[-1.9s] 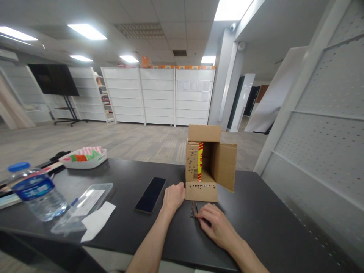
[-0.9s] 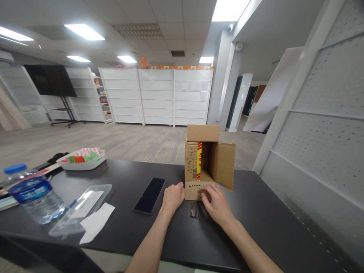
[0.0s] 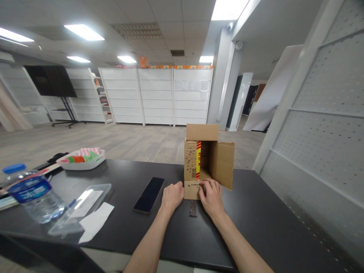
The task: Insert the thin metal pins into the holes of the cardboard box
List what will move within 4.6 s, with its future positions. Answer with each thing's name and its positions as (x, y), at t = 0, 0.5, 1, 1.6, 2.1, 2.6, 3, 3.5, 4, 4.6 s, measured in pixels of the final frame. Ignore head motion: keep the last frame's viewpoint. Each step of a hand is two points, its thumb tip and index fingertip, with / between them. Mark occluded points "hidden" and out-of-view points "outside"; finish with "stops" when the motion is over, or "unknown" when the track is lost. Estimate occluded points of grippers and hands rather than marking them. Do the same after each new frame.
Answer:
thin metal pin: hidden hidden hidden hidden (200, 184) (200, 184) (201, 184) (201, 187) (200, 209) (197, 211)
right hand: (203, 187)/(201, 185) (203, 186)/(201, 185) (204, 185)/(202, 184) (204, 184)/(203, 184) (203, 186)/(201, 184) (204, 186)/(200, 185) (203, 187)/(201, 184) (203, 188)/(203, 188) (203, 211)/(202, 214) (201, 218)/(198, 221)

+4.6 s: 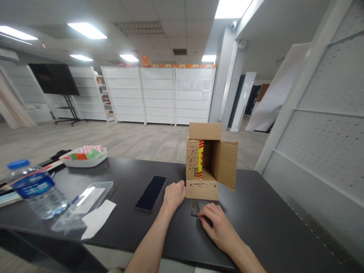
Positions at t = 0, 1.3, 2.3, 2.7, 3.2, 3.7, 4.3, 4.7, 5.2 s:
right hand: (203, 217)/(200, 220) (207, 202)/(204, 203) (207, 184)/(205, 183) stops

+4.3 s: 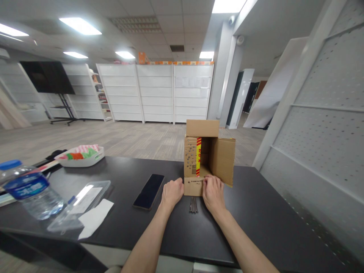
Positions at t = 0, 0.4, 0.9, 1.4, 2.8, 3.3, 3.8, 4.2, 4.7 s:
thin metal pin: (203, 180) (203, 179) (203, 179) (203, 181) (197, 206) stops
right hand: (206, 182)/(204, 181) (205, 183)/(204, 182) (205, 182)/(204, 181) (204, 185)/(201, 182) (203, 214)/(201, 217) (202, 212)/(199, 213) (207, 196)/(205, 193) (207, 183)/(207, 182) (207, 182)/(207, 183)

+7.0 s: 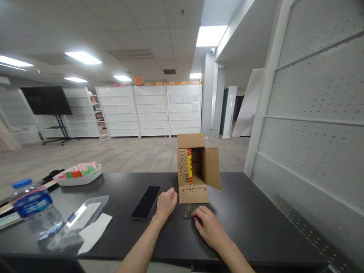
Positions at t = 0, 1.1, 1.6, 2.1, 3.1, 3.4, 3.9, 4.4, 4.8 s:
left hand: (173, 193)/(172, 200) (190, 193)/(194, 185) (205, 216)/(200, 197) unknown
right hand: (198, 218)/(193, 220) (188, 209)/(191, 187) (186, 234)/(177, 209) (184, 225)/(183, 199) (192, 204)/(194, 186) (190, 205)/(191, 188) (189, 207)/(186, 194) (185, 216)/(180, 208) (184, 218)/(180, 211)

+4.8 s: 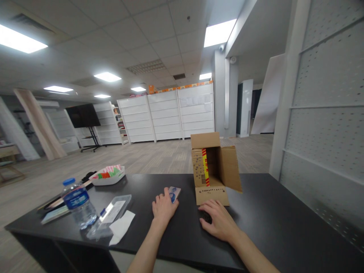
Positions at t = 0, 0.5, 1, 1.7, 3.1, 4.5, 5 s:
left hand: (175, 200)/(168, 191) (176, 199)/(170, 190) (197, 193)/(199, 197) (194, 190)/(192, 202) (190, 188)/(195, 198) (189, 187)/(195, 195) (189, 187)/(195, 194)
right hand: (203, 219)/(199, 213) (203, 220)/(200, 212) (204, 220)/(200, 213) (205, 220)/(202, 212) (209, 188)/(206, 190) (204, 190)/(201, 190) (205, 190)/(203, 192)

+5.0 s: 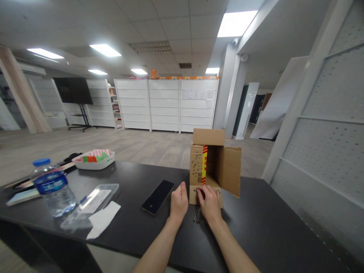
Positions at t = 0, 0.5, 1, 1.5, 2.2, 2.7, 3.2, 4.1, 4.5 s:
right hand: (200, 189)/(197, 190) (200, 200)/(197, 201) (195, 219)/(193, 211) (195, 220)/(194, 214) (196, 220)/(193, 213) (196, 216)/(193, 214) (199, 207)/(196, 209) (203, 187)/(200, 186) (201, 189)/(198, 189)

